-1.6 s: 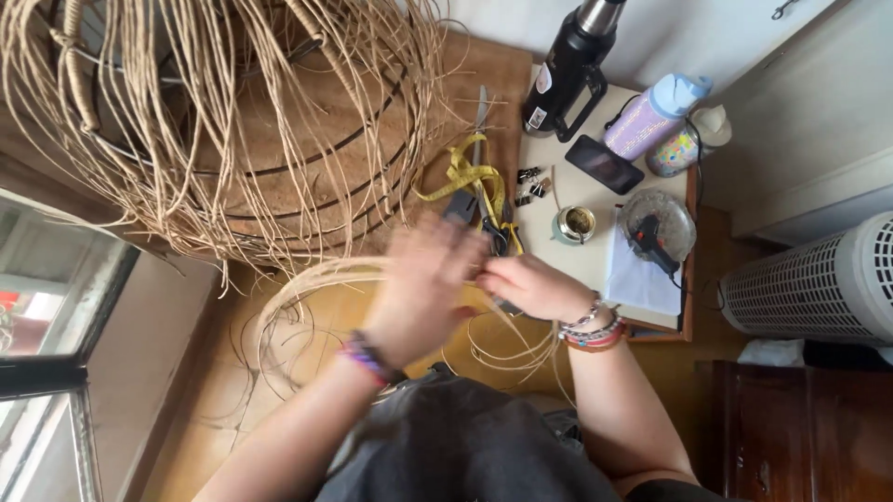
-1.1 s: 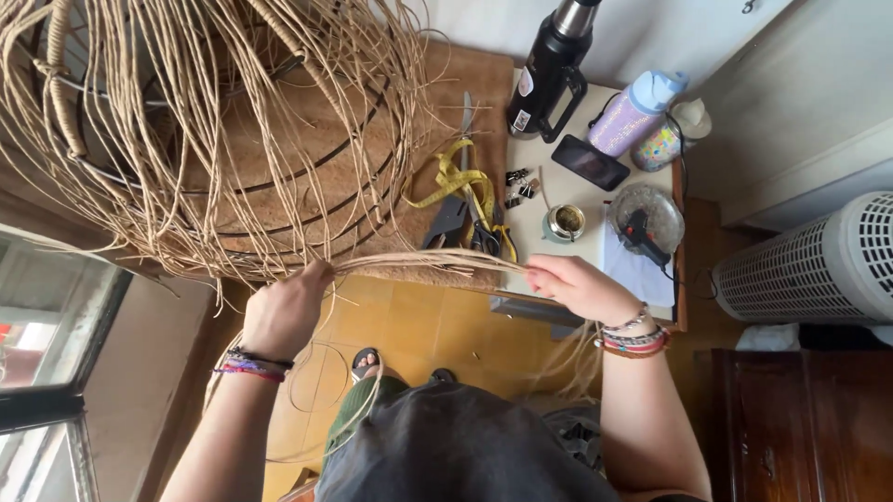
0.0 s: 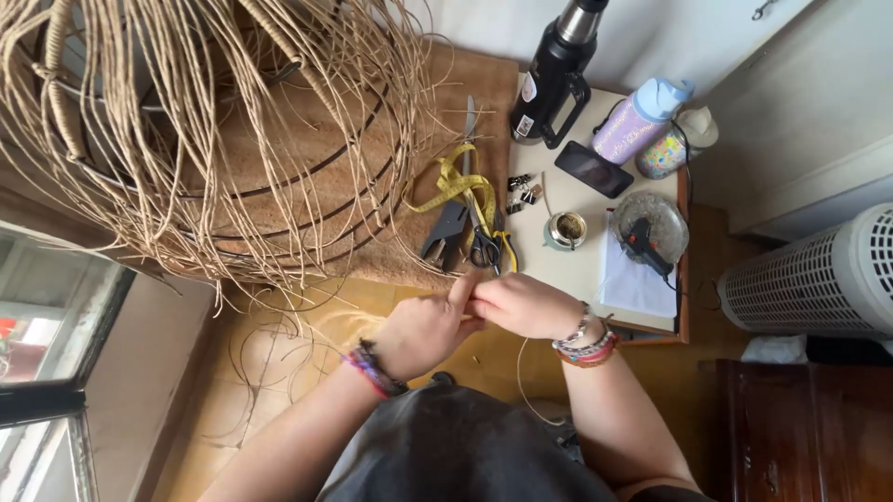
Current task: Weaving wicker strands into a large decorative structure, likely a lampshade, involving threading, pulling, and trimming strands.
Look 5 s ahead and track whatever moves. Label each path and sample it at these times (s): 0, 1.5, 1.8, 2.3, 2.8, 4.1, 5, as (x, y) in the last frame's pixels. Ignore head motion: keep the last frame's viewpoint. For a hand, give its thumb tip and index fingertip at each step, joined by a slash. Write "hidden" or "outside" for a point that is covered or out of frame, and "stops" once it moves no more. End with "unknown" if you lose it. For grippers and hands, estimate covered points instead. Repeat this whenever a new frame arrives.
bundle of tan wicker strands: (453, 300) (415, 286) (398, 281) (409, 291) (440, 305) (412, 296) (441, 292)
black-handled scissors: (483, 240) (482, 235) (485, 238) (484, 309) (476, 304) (490, 240) (491, 242)
left hand: (487, 327)/(474, 269) (428, 282)/(428, 301) (406, 276)/(418, 292) (421, 284)/(427, 299) (449, 304)/(448, 332) (415, 276)/(421, 302) (430, 265)/(449, 275)
right hand: (473, 305)/(478, 314) (476, 260)/(491, 243) (484, 263)/(494, 252) (488, 343)/(479, 336) (471, 342)/(472, 337) (483, 269)/(501, 251) (445, 300)/(444, 298)

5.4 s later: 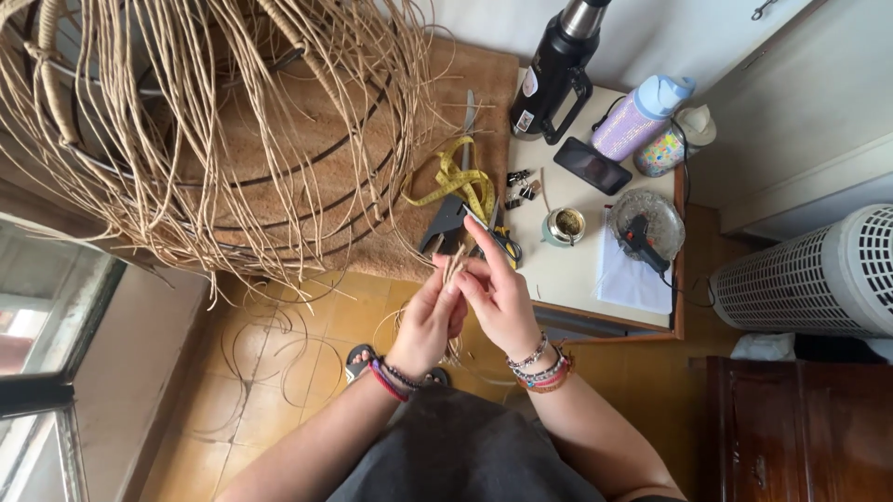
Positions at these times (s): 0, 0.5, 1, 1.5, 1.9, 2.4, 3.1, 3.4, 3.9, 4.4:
bundle of tan wicker strands: (452, 282) (455, 289) (428, 271) (418, 293) (467, 335) (427, 265) (441, 277) (425, 275) (446, 288) (469, 309)
left hand: (454, 277)/(468, 287) (460, 288)/(474, 304) (369, 203)/(398, 211) (325, 233)/(298, 217) (493, 343)/(489, 298) (353, 264)/(342, 262) (369, 287)/(379, 275) (344, 300)/(342, 292) (401, 302)/(400, 289) (479, 336)/(477, 266)
right hand: (460, 270)/(468, 216) (463, 275)/(447, 236) (449, 302)/(445, 324) (504, 322)/(510, 344) (481, 323)/(486, 335) (540, 278)/(524, 266) (529, 286)/(519, 293) (527, 285)/(512, 277) (517, 294)/(501, 286) (471, 300)/(465, 301)

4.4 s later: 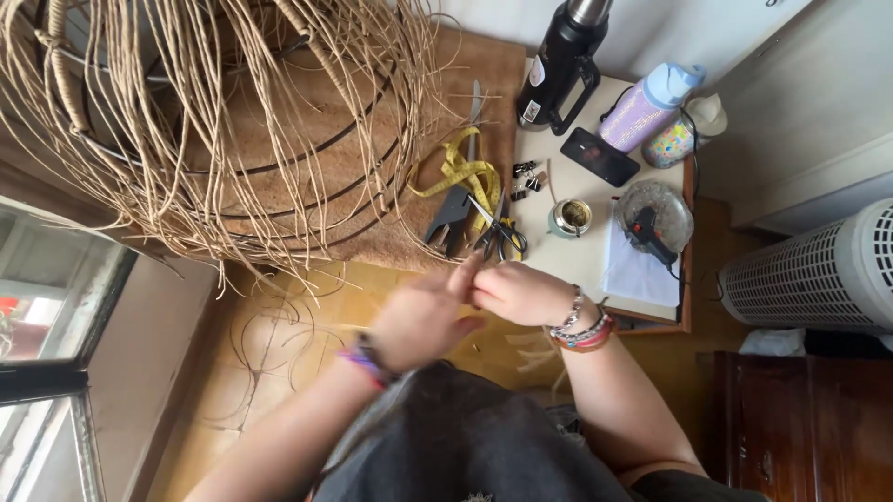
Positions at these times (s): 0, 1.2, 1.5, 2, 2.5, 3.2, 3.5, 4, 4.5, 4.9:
bundle of tan wicker strands: (472, 300) (470, 287) (476, 281) (456, 296) (430, 252) (429, 261) (431, 261) (427, 262) (477, 299) (498, 308)
black-handled scissors: (495, 227) (495, 227) (495, 227) (495, 227) (493, 229) (503, 233) (504, 243) (522, 282) (526, 293) (549, 315)
left hand: (482, 326)/(479, 257) (487, 304)/(473, 274) (460, 291)/(446, 290) (479, 301)/(463, 308) (444, 242)/(450, 249) (432, 262)/(437, 276) (436, 261)/(440, 277) (437, 253)/(449, 264) (495, 301)/(514, 301) (523, 305)/(516, 332)
right hand: (474, 291)/(468, 293) (479, 286)/(482, 298) (511, 280)/(500, 288) (467, 287)/(456, 295) (488, 247)/(505, 230) (503, 258)/(511, 239) (507, 271)/(515, 254) (528, 308)/(514, 283) (526, 326)/(501, 302) (538, 353)/(532, 325)

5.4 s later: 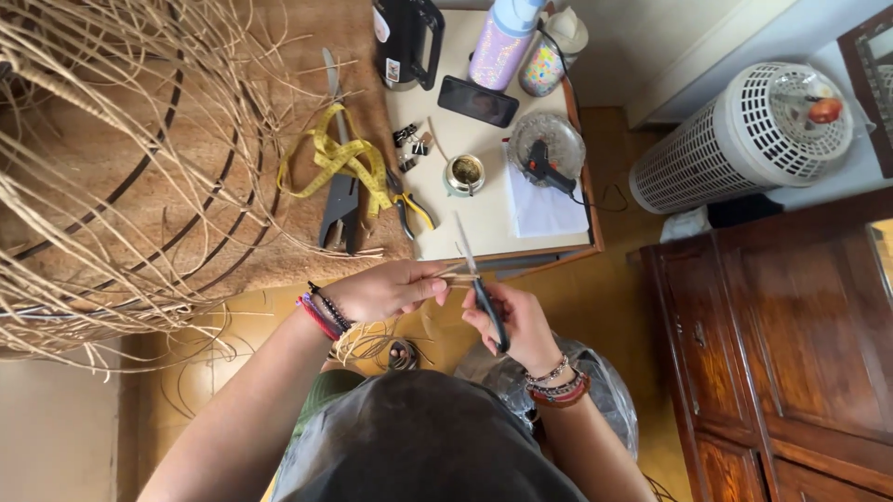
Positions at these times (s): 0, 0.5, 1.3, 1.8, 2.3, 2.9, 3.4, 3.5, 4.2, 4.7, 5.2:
bundle of tan wicker strands: (405, 296) (382, 252) (364, 240) (378, 190) (379, 213) (364, 268) (351, 94) (348, 70) (331, 94) (361, 100) (360, 107)
black-handled scissors: (479, 286) (452, 249) (449, 228) stops
left hand: (447, 278)/(447, 301) (395, 204)/(411, 217) (365, 181)/(378, 204) (242, 169)/(273, 181) (262, 274)/(284, 199) (339, 270)/(329, 250) (264, 208)/(276, 225) (294, 232)/(295, 226) (360, 111)/(372, 144) (351, 75)/(345, 81) (349, 140)/(337, 141)
right hand: (462, 315)/(467, 307) (457, 282)/(468, 261) (349, 313)/(356, 302) (418, 228)/(417, 252) (394, 246)/(407, 258) (383, 289)/(390, 276) (396, 237)/(385, 268) (378, 203)/(369, 231) (358, 92)/(344, 111) (362, 158)/(367, 145) (350, 180)/(369, 122)

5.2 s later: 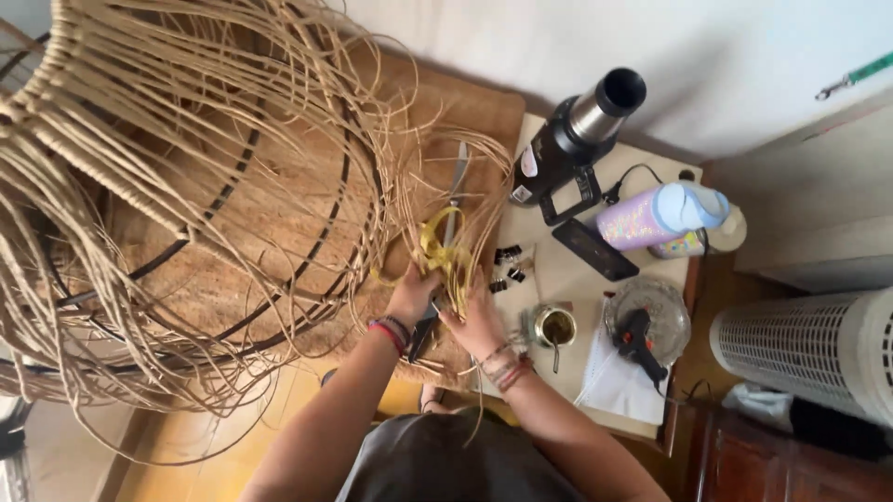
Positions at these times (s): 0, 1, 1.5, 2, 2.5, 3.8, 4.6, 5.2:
bundle of tan wicker strands: (472, 244) (209, 317) stops
left hand: (448, 272)/(435, 258) (82, 352)/(112, 323) outside outside outside outside outside outside
right hand: (434, 316)/(475, 265) (85, 346)/(101, 291) outside outside outside outside outside outside

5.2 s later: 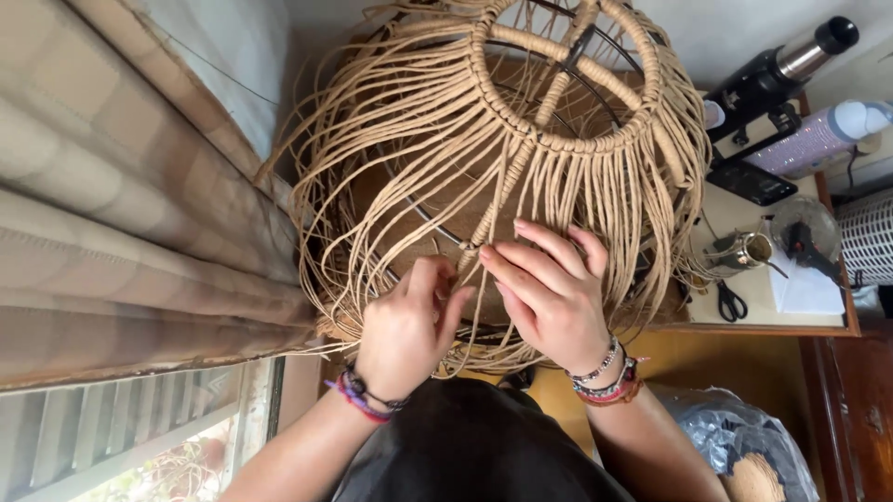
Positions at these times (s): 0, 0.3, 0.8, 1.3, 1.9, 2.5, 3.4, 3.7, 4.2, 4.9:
left hand: (472, 290)/(452, 274) (451, 285)/(453, 308) (467, 299)/(476, 322) (473, 307)/(491, 333) (471, 303)/(472, 338) (477, 309)/(472, 338) (496, 318)/(485, 339) (486, 333)/(473, 339) (482, 298)/(488, 297) (466, 313)/(470, 350)
right hand: (495, 278)/(476, 254) (492, 282)/(474, 258) (496, 294)/(487, 288) (484, 305)/(484, 288) (495, 304)/(479, 267) (494, 311)/(483, 266) (499, 291)/(486, 260) (502, 291)/(481, 263) (509, 284)/(483, 257) (518, 279)/(483, 253)

